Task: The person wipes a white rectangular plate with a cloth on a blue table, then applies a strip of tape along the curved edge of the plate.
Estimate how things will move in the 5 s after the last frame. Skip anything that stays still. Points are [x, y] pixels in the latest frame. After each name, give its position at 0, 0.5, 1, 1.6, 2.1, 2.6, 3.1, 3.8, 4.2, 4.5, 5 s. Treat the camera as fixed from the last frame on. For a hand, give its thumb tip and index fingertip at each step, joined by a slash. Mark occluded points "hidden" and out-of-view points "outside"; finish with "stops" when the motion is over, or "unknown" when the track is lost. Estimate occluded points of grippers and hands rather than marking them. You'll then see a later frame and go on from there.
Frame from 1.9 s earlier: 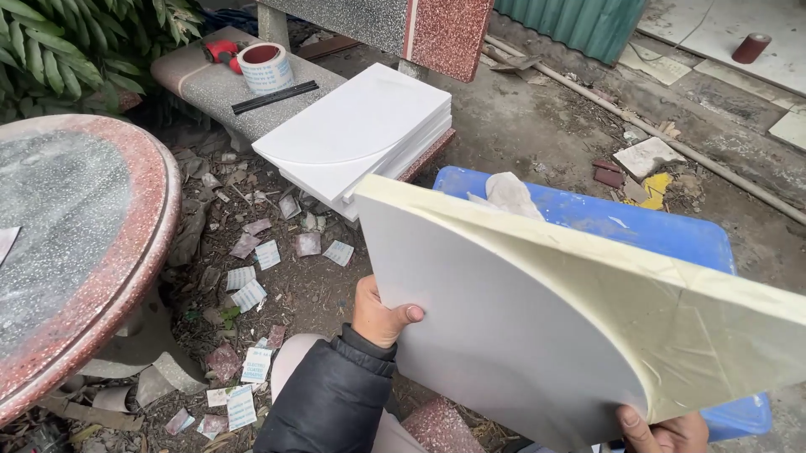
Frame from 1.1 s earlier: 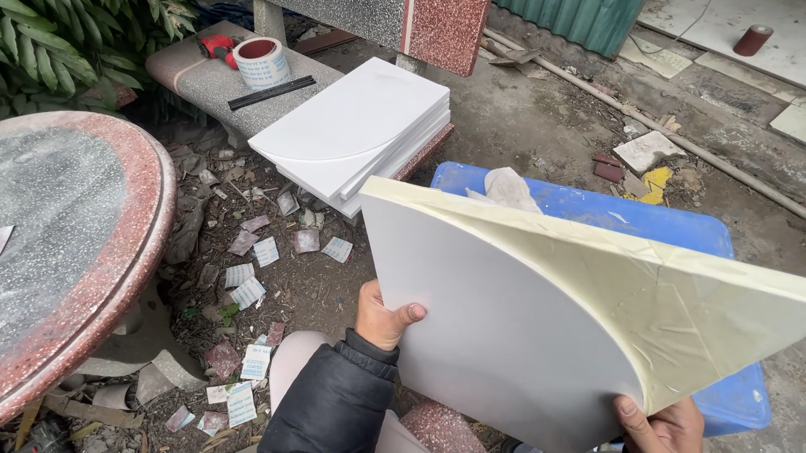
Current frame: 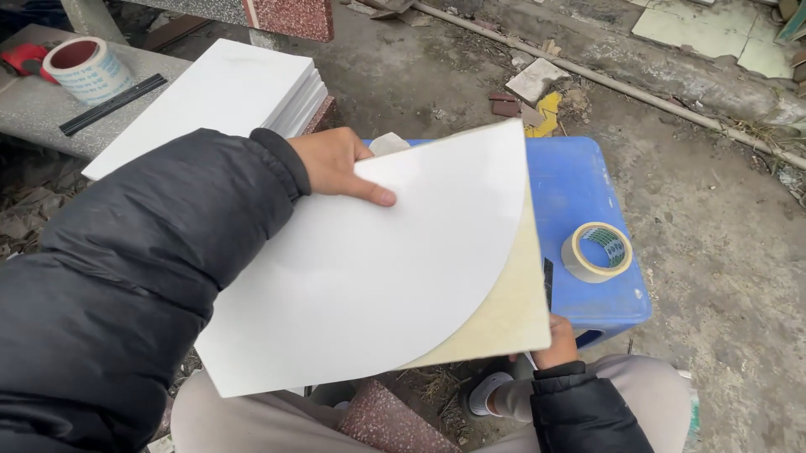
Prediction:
white plate with taped corner: [378, 267] [360, 305] [426, 247] [447, 239] [372, 225] [240, 335] outside outside outside outside outside
left hand: [398, 204]/[372, 200] [393, 241]/[381, 238] [447, 173]/[454, 100] [386, 258]/[393, 204] [172, 268]/[212, 238] outside outside outside outside outside outside
right hand: [522, 302]/[517, 326] [468, 370]/[451, 326] [513, 323]/[499, 274] [508, 325]/[511, 263] unknown

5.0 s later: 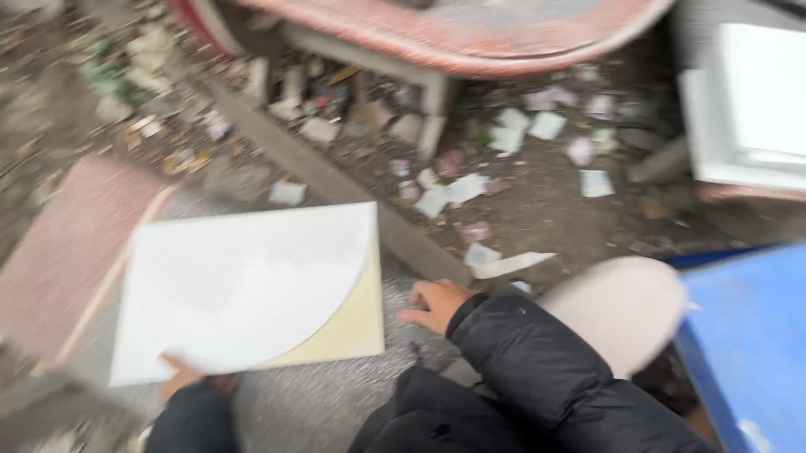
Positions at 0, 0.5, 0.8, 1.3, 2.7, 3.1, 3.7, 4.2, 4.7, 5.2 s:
white rectangular plate with two holes: [766, 88] [766, 88] [766, 88] outside outside outside outside outside outside outside
left hand: [164, 350]/[204, 376] [384, 208]/[404, 181] [691, 204]/[670, 185] [695, 73]/[668, 77] unknown
right hand: [400, 313]/[417, 305] [730, 378]/[754, 356] outside outside outside outside outside outside outside unknown

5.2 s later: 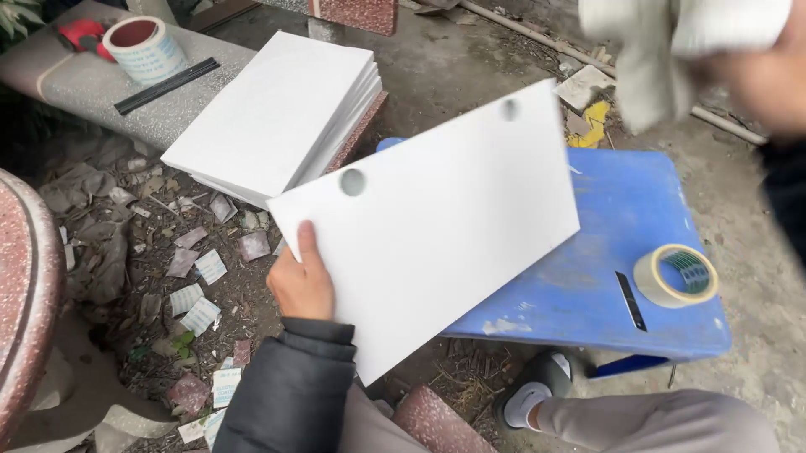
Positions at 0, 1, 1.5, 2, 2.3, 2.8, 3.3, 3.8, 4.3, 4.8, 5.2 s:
white rectangular plate with two holes: [435, 220] [435, 260] [432, 263] [433, 260] [430, 259] [428, 261] [431, 260] [448, 255] stops
white cloth: [477, 173] [527, 187] [489, 259] [512, 312] [545, 239] [504, 294] [439, 340] [408, 261] [456, 170] [354, 269] [389, 228]
left hand: [297, 226]/[319, 256] [321, 296]/[336, 316] [318, 299]/[334, 326] [319, 300]/[335, 330] [315, 298]/[330, 330] [316, 297]/[328, 333] [319, 296]/[331, 331] [278, 311]/[324, 303] [237, 327]/[279, 304] [294, 301]/[321, 300] [371, 300]/[342, 300]

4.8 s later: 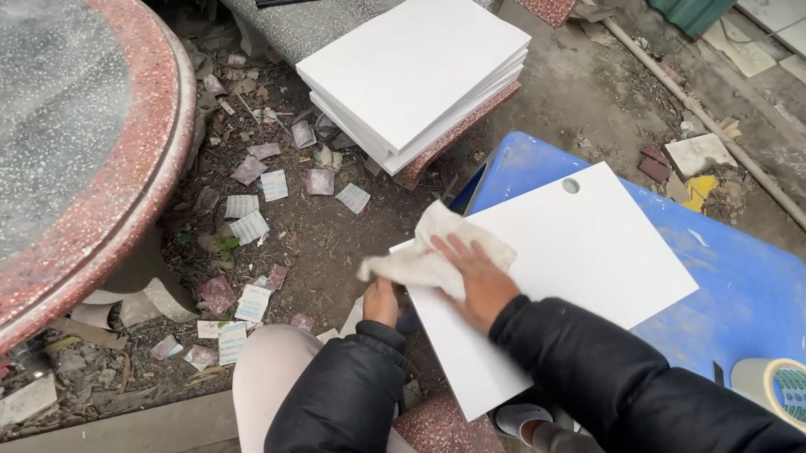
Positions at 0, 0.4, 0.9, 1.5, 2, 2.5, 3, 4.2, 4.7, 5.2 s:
white cloth: [441, 252] [489, 226] [467, 232] [461, 279] [435, 265] [436, 316] [409, 249] [432, 266] [458, 344] [396, 274]
left hand: [379, 258]/[394, 267] [451, 289]/[412, 274] [451, 331]/[424, 307] [475, 341]/[461, 284] [435, 322]/[447, 298] [437, 342]/[457, 324] [426, 304]/[435, 273] [444, 321]/[454, 291] [475, 375]/[492, 343] [419, 307]/[425, 290]
right hand: [445, 277]/[453, 239] [484, 246]/[490, 209] [449, 261]/[479, 233] [543, 336]/[554, 289] [552, 324]/[554, 290] [546, 324]/[549, 290] [549, 325]/[551, 292] stops

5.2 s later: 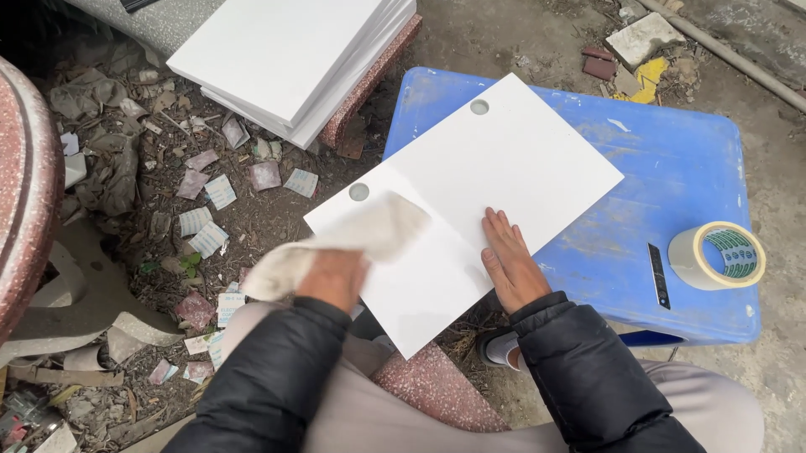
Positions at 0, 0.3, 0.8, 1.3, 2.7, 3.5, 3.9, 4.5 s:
white cloth: [340, 245] [381, 270] [320, 213] [400, 241] [474, 275] [510, 236] [392, 210] [437, 152]
left hand: [372, 270]/[373, 252] [414, 302]/[423, 273] [367, 255]/[365, 224] [415, 289]/[425, 269] [420, 296]/[398, 238] [334, 256]/[330, 252] [316, 248]/[323, 240] [320, 245]/[291, 227]
right hand: [484, 250]/[481, 218] [485, 250]/[482, 219] [482, 252]/[481, 220] [484, 254]/[482, 222] [515, 293]/[531, 238] [514, 215]/[516, 205] [380, 261]/[375, 242] [419, 183]/[424, 148]

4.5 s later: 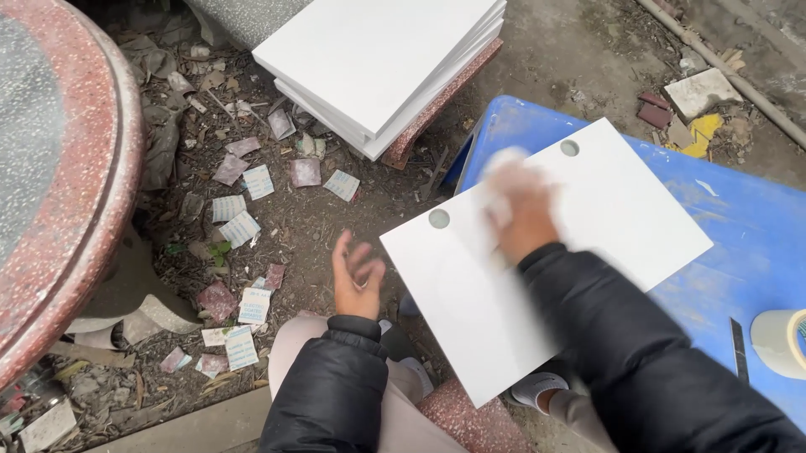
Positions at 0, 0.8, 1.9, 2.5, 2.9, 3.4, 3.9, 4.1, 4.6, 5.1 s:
white rectangular plate with two holes: [542, 252] [528, 253] [532, 249] [515, 251] [526, 244] [526, 246] [520, 249] [521, 248] [540, 261] [543, 259]
white cloth: [510, 182] [600, 147] [626, 168] [523, 324] [632, 262] [629, 273] [653, 255] [556, 321] [492, 349] [637, 294]
left hand: [378, 261]/[348, 236] [413, 286]/[410, 267] [389, 255]/[380, 250] [374, 251]/[371, 256] [383, 257]/[379, 253] [387, 257]/[381, 251] [384, 263]/[377, 256] [386, 263]/[378, 256] [384, 277]/[365, 244] [487, 352]/[508, 342]
right hand: [486, 210]/[495, 175] [563, 155]/[578, 129] [580, 187]/[592, 156] [515, 338]/[512, 292] [594, 278]/[609, 243] [581, 297]/[595, 255] [614, 253]/[639, 230] [538, 333]/[549, 297] [488, 378]/[481, 333] [673, 300]/[647, 284]

